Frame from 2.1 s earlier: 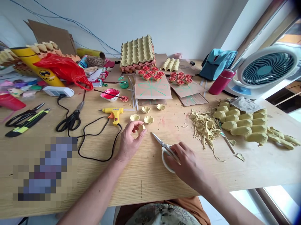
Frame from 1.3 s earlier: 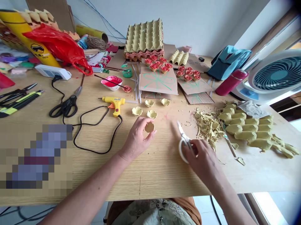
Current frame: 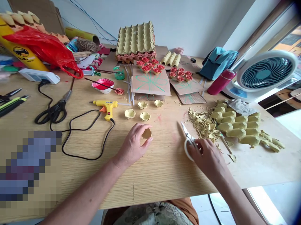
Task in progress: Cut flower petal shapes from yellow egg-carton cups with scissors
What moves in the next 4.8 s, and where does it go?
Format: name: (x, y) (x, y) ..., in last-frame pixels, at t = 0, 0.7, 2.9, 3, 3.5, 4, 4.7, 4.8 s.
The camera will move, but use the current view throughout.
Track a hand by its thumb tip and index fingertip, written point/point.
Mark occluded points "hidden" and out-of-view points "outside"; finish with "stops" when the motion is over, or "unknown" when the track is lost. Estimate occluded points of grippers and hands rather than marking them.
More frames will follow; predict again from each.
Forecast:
white-handled scissors: (189, 139) (178, 120) (184, 119) (184, 118) (186, 120) stops
yellow egg-carton cup: (147, 134) (153, 135) (166, 137) (162, 137) (160, 138) stops
thin wooden stick: (226, 144) (226, 144) (226, 144) (226, 144) (226, 141) (223, 136) (210, 153) (214, 147)
left hand: (150, 136)/(152, 129) (153, 138)/(151, 140) (158, 140)/(166, 134) (159, 140)/(167, 136) (156, 137)/(160, 133) (158, 138)/(162, 133) (157, 136)/(159, 131) (157, 136)/(159, 131)
right hand: (191, 144)/(194, 144) (180, 124)/(181, 124) (188, 122)/(186, 122) (189, 122)/(186, 122) (233, 138)/(231, 139) (226, 139)/(227, 145) (232, 165)/(230, 169) (233, 160)/(232, 164)

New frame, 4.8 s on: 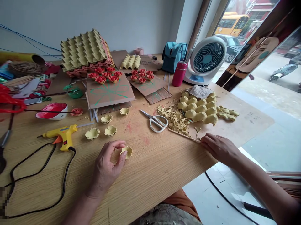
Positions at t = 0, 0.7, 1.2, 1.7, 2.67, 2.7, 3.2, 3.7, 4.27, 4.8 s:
yellow egg-carton cup: (127, 152) (128, 152) (126, 154) (126, 154) (125, 151) (125, 150) (112, 146) (117, 148) (121, 149) (123, 149)
thin wooden stick: (186, 136) (192, 141) (188, 143) (170, 121) (166, 119) (166, 118) (155, 178) (162, 143) (160, 112) (160, 114)
left hand: (124, 150)/(124, 144) (124, 150)/(123, 144) (132, 159)/(127, 143) (131, 157)/(129, 144) (129, 153)/(128, 143) (129, 153)/(128, 142) (118, 148)/(113, 137) (121, 149)/(117, 139) (125, 152)/(124, 140) (126, 155)/(124, 140)
right hand: (201, 144)/(203, 147) (209, 144)/(208, 146) (206, 148)/(204, 147) (180, 132)/(182, 134) (176, 129)/(177, 130) (176, 129)/(177, 130) (186, 173)/(182, 177) (181, 153)/(180, 153) (171, 122)/(172, 123) (171, 124)/(173, 125)

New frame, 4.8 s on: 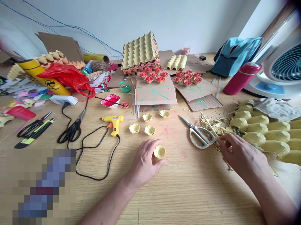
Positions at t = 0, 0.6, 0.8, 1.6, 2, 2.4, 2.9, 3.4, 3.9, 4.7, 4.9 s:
white-handled scissors: (197, 133) (196, 131) (194, 130) (199, 129) (210, 130) (191, 161) (184, 171) (183, 172) (183, 174) (184, 176) (184, 176)
yellow egg-carton cup: (159, 151) (161, 152) (162, 151) (159, 152) (160, 152) (165, 161) (161, 161) (162, 162) (162, 163) (159, 165) (159, 166)
thin wooden stick: (211, 127) (210, 136) stops
left hand: (161, 158)/(163, 143) (163, 157)/(164, 154) (161, 155)/(164, 155) (159, 153)/(155, 150) (161, 152)/(157, 151) (168, 163)/(162, 163) (171, 170)/(167, 169) (174, 171)/(167, 171) (175, 175)/(167, 172) (169, 175)/(166, 173) (166, 179)/(166, 173)
right hand: (219, 141)/(221, 144) (204, 140)/(203, 138) (200, 138)/(201, 137) (207, 141)/(201, 134) (211, 143)/(201, 136) (189, 168)/(193, 166) (185, 182)/(187, 176) (184, 184)/(185, 175) (184, 186)/(186, 177) (186, 186)/(190, 180) (187, 186)/(189, 179)

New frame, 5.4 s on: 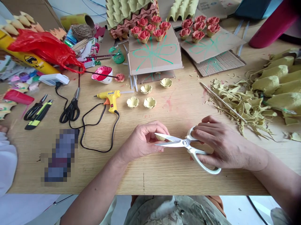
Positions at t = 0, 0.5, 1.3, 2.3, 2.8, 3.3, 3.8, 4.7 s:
white-handled scissors: (189, 146) (191, 145) (190, 146) (190, 144) (190, 145) (190, 146) (193, 147) (200, 115)
yellow egg-carton cup: (161, 137) (161, 137) (161, 138) (155, 136) (155, 137) (155, 138) (155, 139) (161, 126)
left hand: (171, 150)/(169, 144) (173, 144)/(167, 144) (166, 151)/(163, 146) (159, 148)/(155, 145) (158, 148)/(156, 145) (157, 149)/(156, 146) (158, 149)/(155, 146) (166, 137)/(164, 123)
right hand: (192, 152)/(194, 146) (194, 153)/(195, 143) (194, 151)/(194, 144) (196, 150)/(197, 147) (196, 149)/(197, 147) (198, 153)/(201, 151) (201, 153)/(204, 153) (200, 122)/(210, 127)

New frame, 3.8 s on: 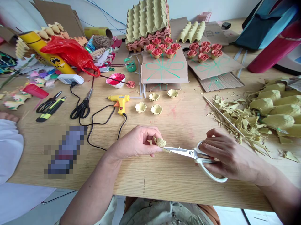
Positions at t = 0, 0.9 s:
white-handled scissors: (194, 154) (202, 126)
yellow egg-carton cup: (160, 142) (167, 131)
left hand: (162, 152)/(160, 149) (170, 142)/(170, 129)
right hand: (202, 160)/(205, 161) (202, 132)/(210, 138)

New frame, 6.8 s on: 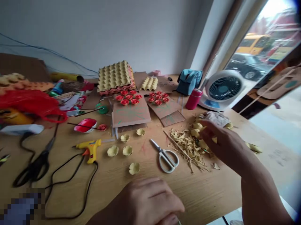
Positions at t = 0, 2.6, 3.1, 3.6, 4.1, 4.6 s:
left hand: (171, 211)/(181, 216) (111, 153)/(114, 153) (112, 153)/(115, 154) (136, 179)/(140, 164) (137, 175)/(140, 162) (136, 170)/(138, 156)

